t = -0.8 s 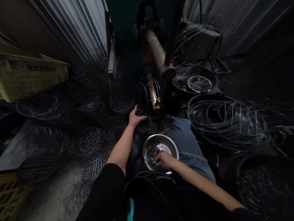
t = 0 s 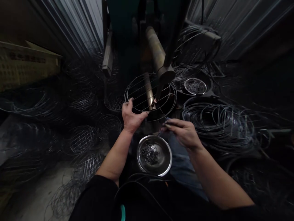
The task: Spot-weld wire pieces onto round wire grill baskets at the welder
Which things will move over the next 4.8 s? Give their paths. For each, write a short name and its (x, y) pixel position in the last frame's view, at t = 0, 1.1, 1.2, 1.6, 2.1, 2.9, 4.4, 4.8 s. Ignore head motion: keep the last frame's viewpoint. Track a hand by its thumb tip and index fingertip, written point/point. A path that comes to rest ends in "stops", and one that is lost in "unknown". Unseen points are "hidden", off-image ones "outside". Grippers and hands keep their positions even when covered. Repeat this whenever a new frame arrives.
round wire grill basket: (150, 96) (149, 89) (149, 89) (150, 87) (148, 88) (149, 90) (149, 95) (151, 94)
left hand: (146, 112)/(134, 97) (147, 107)/(134, 92) (146, 107)/(135, 92) (148, 107)/(135, 91) (147, 107)/(134, 91) (147, 104)/(135, 91) (139, 100)/(133, 91) (143, 103)/(135, 90)
right hand: (165, 127)/(163, 124) (154, 109)/(153, 109) (154, 108)/(152, 108) (155, 109)/(155, 108) (155, 110)/(155, 108) (155, 107)/(154, 107) (146, 148)/(144, 148) (150, 152)/(148, 151)

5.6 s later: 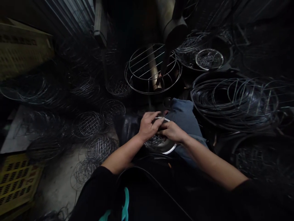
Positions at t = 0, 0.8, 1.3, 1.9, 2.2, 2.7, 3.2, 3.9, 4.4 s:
round wire grill basket: (153, 68) (153, 67) (153, 68) (154, 68) (152, 70) hidden hidden (150, 62) (150, 62)
left hand: (161, 117)/(161, 111) (138, 71)/(127, 63) unknown
right hand: (154, 132)/(155, 131) (160, 93)/(165, 94) (164, 97)/(170, 98) (164, 90)/(164, 88) (164, 89)/(166, 89) (158, 89)/(159, 89) (158, 90)/(157, 90) (159, 83)/(159, 83) (160, 84)/(159, 83)

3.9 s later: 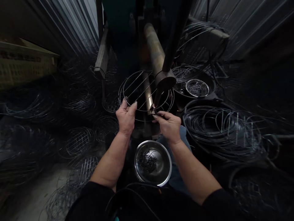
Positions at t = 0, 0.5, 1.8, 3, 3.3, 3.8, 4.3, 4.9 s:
round wire grill basket: (146, 95) (146, 95) (147, 97) (141, 104) (144, 104) (146, 100) (147, 97) (146, 95)
left hand: (138, 102)/(131, 95) (138, 101)/(132, 95) (139, 100)/(135, 95) (127, 105)/(120, 108) (132, 107)/(124, 108) (134, 105)/(126, 105) (135, 100)/(127, 100) (134, 99)/(127, 100)
right hand: (154, 114)/(154, 113) (154, 114)/(154, 113) (155, 115)/(153, 114) (158, 128)/(157, 125) (152, 122)/(150, 122) (156, 117)/(154, 116) (155, 115)/(154, 113) (155, 113)/(154, 112)

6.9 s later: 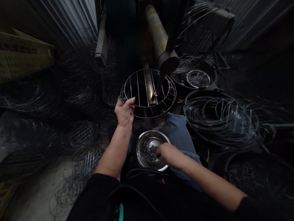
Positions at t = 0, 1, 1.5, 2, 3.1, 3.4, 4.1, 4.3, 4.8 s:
round wire grill basket: (148, 93) (145, 90) (145, 88) (147, 84) (148, 85) (148, 86) (150, 85) (149, 87) (146, 88)
left hand: (135, 98)/(127, 98) (134, 95)/(125, 97) (135, 93)/(126, 94) (137, 90)/(127, 91) (136, 89)/(125, 91) (136, 88)/(126, 91) (131, 81)/(124, 77) (130, 85)/(121, 79) (129, 88)/(116, 83)
right hand: (162, 156)/(157, 159) (159, 109)/(158, 109) (157, 106)/(156, 105) (158, 104)/(157, 103) (157, 103)/(155, 102) (157, 102)/(155, 101) (152, 142)/(149, 140) (149, 142)/(151, 143) (144, 153)/(143, 152)

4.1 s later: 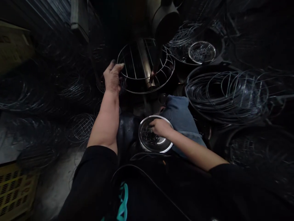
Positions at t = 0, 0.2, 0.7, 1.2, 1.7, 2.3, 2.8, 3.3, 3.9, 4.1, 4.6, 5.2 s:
round wire grill basket: (146, 65) (144, 67) (141, 68) (139, 70) (142, 74) (143, 74) (142, 72) (141, 69) (143, 64) stops
left hand: (122, 62)/(115, 58) (123, 67)/(111, 61) (121, 71)/(106, 67) (121, 73)/(106, 70) (126, 80)/(113, 76) (128, 79)/(118, 76) (127, 79)/(117, 76) (128, 75)/(116, 72) (130, 71)/(118, 68) stops
right hand: (153, 127)/(150, 126) (150, 128)/(152, 128) (146, 138)/(145, 137) (166, 119)/(165, 118) (159, 102)/(161, 101) (159, 96)/(161, 97) (157, 93)/(158, 95) (155, 85)/(153, 83) (155, 84)/(153, 84) (155, 83)/(153, 84) stops

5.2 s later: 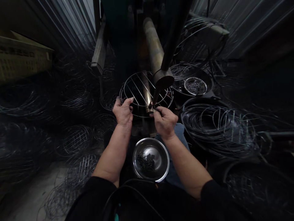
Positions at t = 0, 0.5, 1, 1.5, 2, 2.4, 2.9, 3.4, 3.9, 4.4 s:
round wire grill basket: (146, 94) (146, 96) (146, 96) (144, 101) (145, 98) (146, 96) stops
left hand: (134, 98)/(124, 94) (133, 99)/(124, 96) (128, 92)/(119, 88) (129, 104)/(122, 106) (131, 102)/(124, 105) (132, 99)/(125, 101) (133, 97)/(126, 100) stops
right hand: (156, 111)/(152, 110) (156, 110)/(152, 112) (175, 129)/(178, 124) (169, 133)/(168, 127) (153, 111)/(151, 112) (155, 112)/(154, 111) (156, 109)/(153, 109) (155, 112)/(153, 111) (154, 110)/(153, 111) (166, 108)/(164, 105)

